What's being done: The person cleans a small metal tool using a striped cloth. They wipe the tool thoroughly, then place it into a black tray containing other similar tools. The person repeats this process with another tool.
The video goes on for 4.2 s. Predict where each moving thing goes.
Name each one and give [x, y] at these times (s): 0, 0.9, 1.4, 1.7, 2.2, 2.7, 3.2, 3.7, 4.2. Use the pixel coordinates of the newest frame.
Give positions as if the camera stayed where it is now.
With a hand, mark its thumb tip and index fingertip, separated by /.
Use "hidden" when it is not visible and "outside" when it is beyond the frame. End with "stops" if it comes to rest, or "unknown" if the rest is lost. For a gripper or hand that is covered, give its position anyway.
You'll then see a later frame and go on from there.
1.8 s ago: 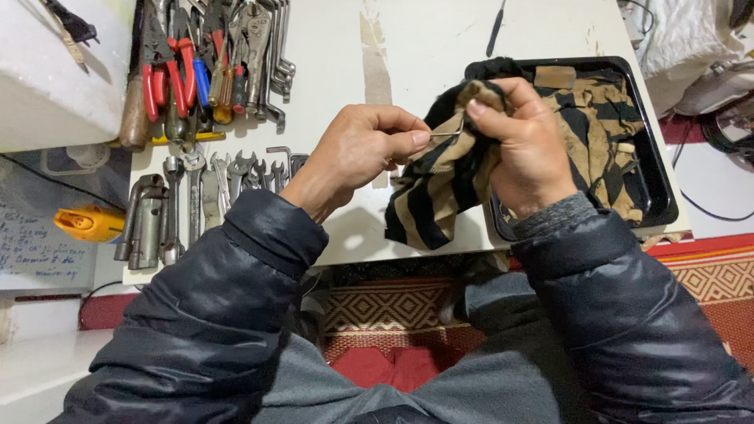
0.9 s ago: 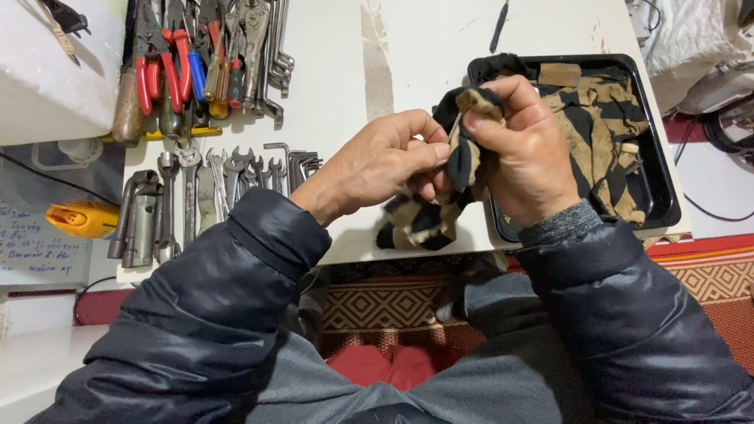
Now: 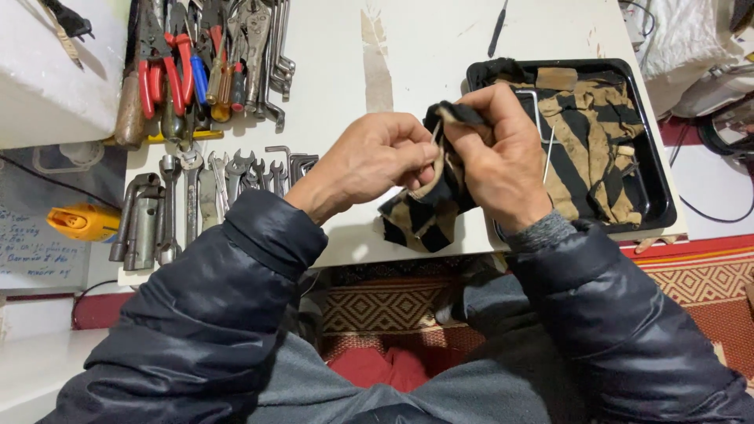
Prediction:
black and tan striped cloth: [434, 198] [437, 191] [429, 193] [432, 193] [429, 187] [434, 177] [436, 176] [427, 196] [432, 178]
small silver hex key: [436, 133] [436, 133] [430, 128] [432, 133] [427, 123] [426, 105] [419, 100] [428, 129] [426, 93]
left hand: [430, 153]/[439, 155] [427, 152]/[436, 158] [422, 148]/[429, 157] [424, 147]/[434, 158] [421, 140]/[431, 145] [417, 129]/[429, 135] [415, 125]/[425, 131] [424, 143]/[433, 157] [420, 119]/[430, 118]
right hand: [451, 125]/[454, 112] [454, 116]/[455, 104] [443, 131]/[441, 103] [448, 133]/[443, 111] [444, 127]/[440, 101] [463, 115]/[463, 93] [465, 106]/[466, 86] [443, 130]/[439, 108] [467, 108]/[474, 90]

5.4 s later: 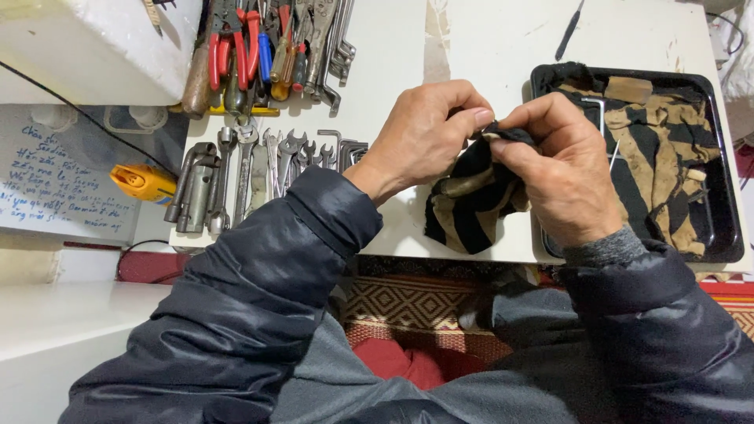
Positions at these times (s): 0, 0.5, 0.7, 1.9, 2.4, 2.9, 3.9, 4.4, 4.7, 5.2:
small silver hex key: [485, 130] [485, 129] [484, 134] [493, 149] [481, 131] [486, 133] [477, 146] [400, 150] [368, 159] hidden
left hand: [484, 114]/[485, 125] [473, 121]/[475, 130] [478, 129]/[480, 136] [485, 143]/[487, 152] [468, 116]/[472, 124] [475, 122]/[483, 121] [470, 135]/[473, 143] [394, 134]/[399, 138] [348, 147]/[356, 152] [365, 156]/[346, 150]
right hand: [501, 150]/[505, 129] [496, 149]/[498, 142] [500, 148]/[501, 139] [503, 157]/[508, 145] [502, 163]/[505, 146] [503, 165]/[506, 147] [490, 165]/[496, 148] [491, 180]/[492, 166] [493, 182]/[493, 169] [497, 184]/[493, 170]

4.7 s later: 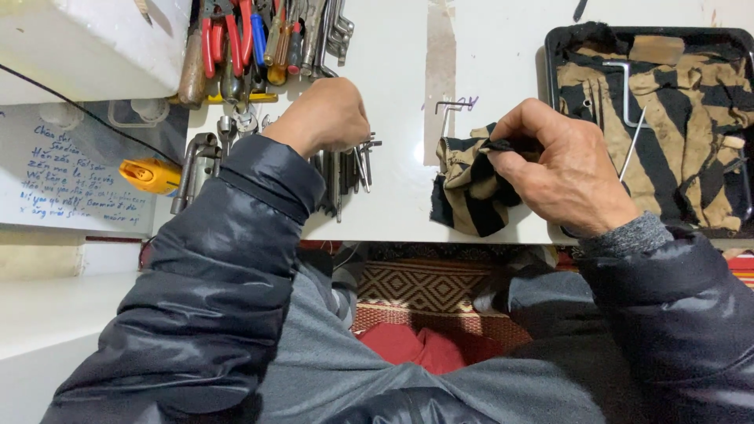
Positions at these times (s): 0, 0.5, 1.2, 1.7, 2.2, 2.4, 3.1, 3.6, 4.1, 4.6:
black and tan striped cloth: [475, 184] [474, 181] [481, 193] [490, 197] [484, 197] [494, 191] [529, 173] [526, 173] [534, 158] [491, 191]
pair of thin hex keys: [451, 106] [451, 106] [451, 106] [451, 106] [451, 106] [450, 106] [446, 106] [444, 108] [485, 97] [476, 120]
left hand: [347, 127]/[358, 131] [368, 136]/[348, 130] [655, 420]/[721, 417] unknown
right hand: [500, 157]/[499, 142] [504, 158]/[500, 143] [500, 171]/[495, 157] [499, 167]/[492, 154] [503, 163]/[496, 150] [519, 134]/[531, 121] [599, 106]/[603, 112] [602, 111]/[602, 116] [608, 81]/[609, 84] [491, 152]/[488, 139]

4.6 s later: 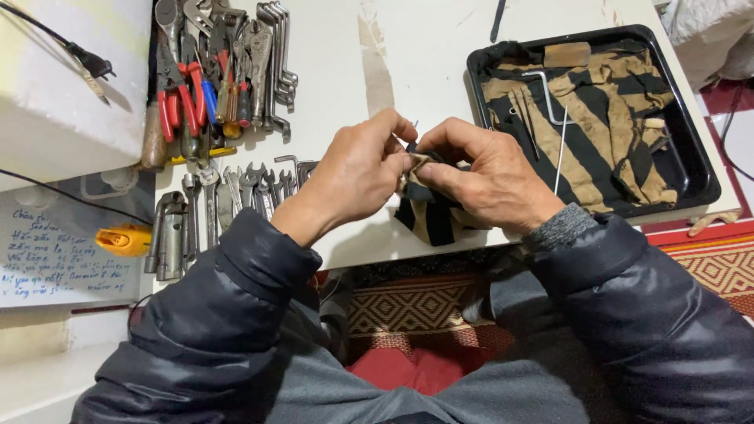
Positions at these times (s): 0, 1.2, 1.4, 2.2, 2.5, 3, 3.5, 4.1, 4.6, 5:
black and tan striped cloth: [432, 207] [440, 204] [444, 199] [447, 196] [440, 197] [441, 197] [440, 203] [438, 206] [439, 199] [447, 196]
pair of thin hex keys: [411, 146] hidden hidden [427, 146] [421, 142] [424, 149] [421, 151] [418, 154] [422, 144] [426, 136]
left hand: [405, 158]/[410, 143] [411, 149]/[409, 151] [421, 148]/[416, 154] [411, 143]/[410, 152] [413, 148]/[418, 154] [410, 151]/[414, 161] [409, 156]/[417, 166] [408, 152]/[415, 162] [409, 153]/[417, 154] [400, 133]/[401, 143]
right hand: [424, 173]/[420, 162] [433, 159]/[433, 154] [444, 162]/[442, 145] [462, 157]/[464, 143] [452, 151]/[447, 134] [455, 154]/[457, 144] [438, 153]/[438, 147] [446, 158]/[434, 153] [456, 153]/[453, 139] [476, 140]/[474, 132]

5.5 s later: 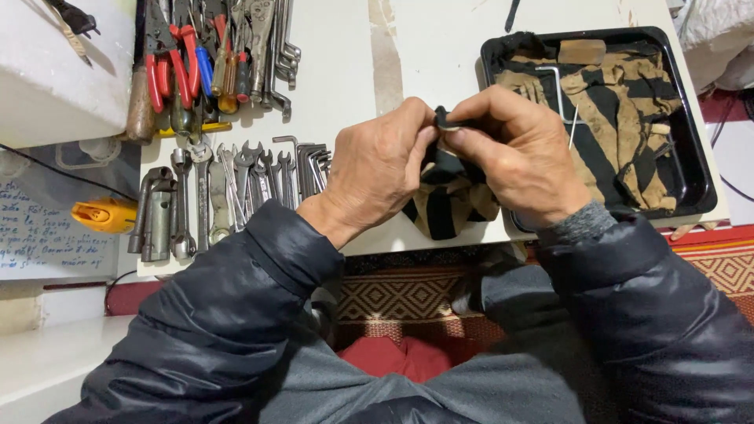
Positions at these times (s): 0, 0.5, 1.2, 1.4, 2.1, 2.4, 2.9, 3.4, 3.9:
pair of thin hex keys: [443, 122] [438, 121] [443, 128] [443, 129] [444, 132] [445, 134] stops
left hand: [431, 128]/[427, 130] [419, 118]/[418, 125] [428, 123]/[424, 132] [437, 132]/[436, 134] [432, 127]/[432, 130] [431, 128]/[429, 131] [434, 131]/[435, 133] [429, 137]/[437, 140] [427, 145]/[435, 151]
right hand: [452, 139]/[446, 123] [484, 130]/[483, 110] [479, 133]/[480, 113] [459, 142]/[460, 129] [464, 138]/[463, 125] [471, 146]/[472, 135] [461, 142]/[461, 133] [470, 134]/[472, 119] [481, 141]/[484, 133]

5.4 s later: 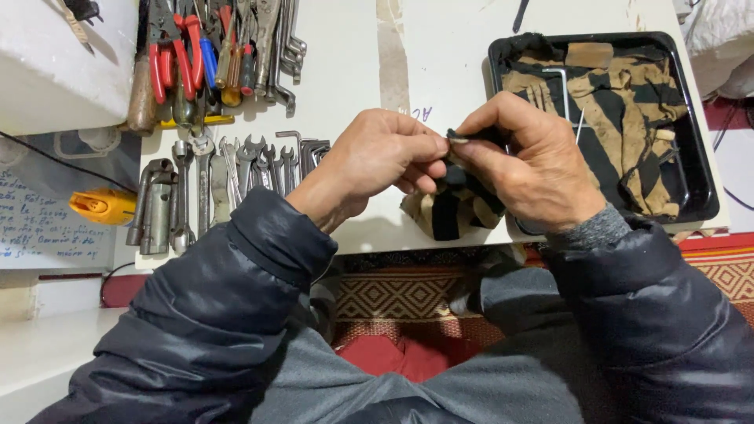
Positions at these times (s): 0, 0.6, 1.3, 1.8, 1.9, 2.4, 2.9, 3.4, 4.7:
black and tan striped cloth: [457, 200] [457, 198] [457, 198] [455, 194] [453, 193] [459, 187] [457, 193] [461, 177] [455, 196]
right hand: [464, 150]/[465, 140] [464, 147]/[465, 138] [463, 144]/[464, 139] [463, 142]/[471, 134] [466, 145]/[473, 134] [483, 134]/[488, 122] [471, 139]/[469, 123] [496, 121]/[501, 103] [466, 139]/[464, 129]

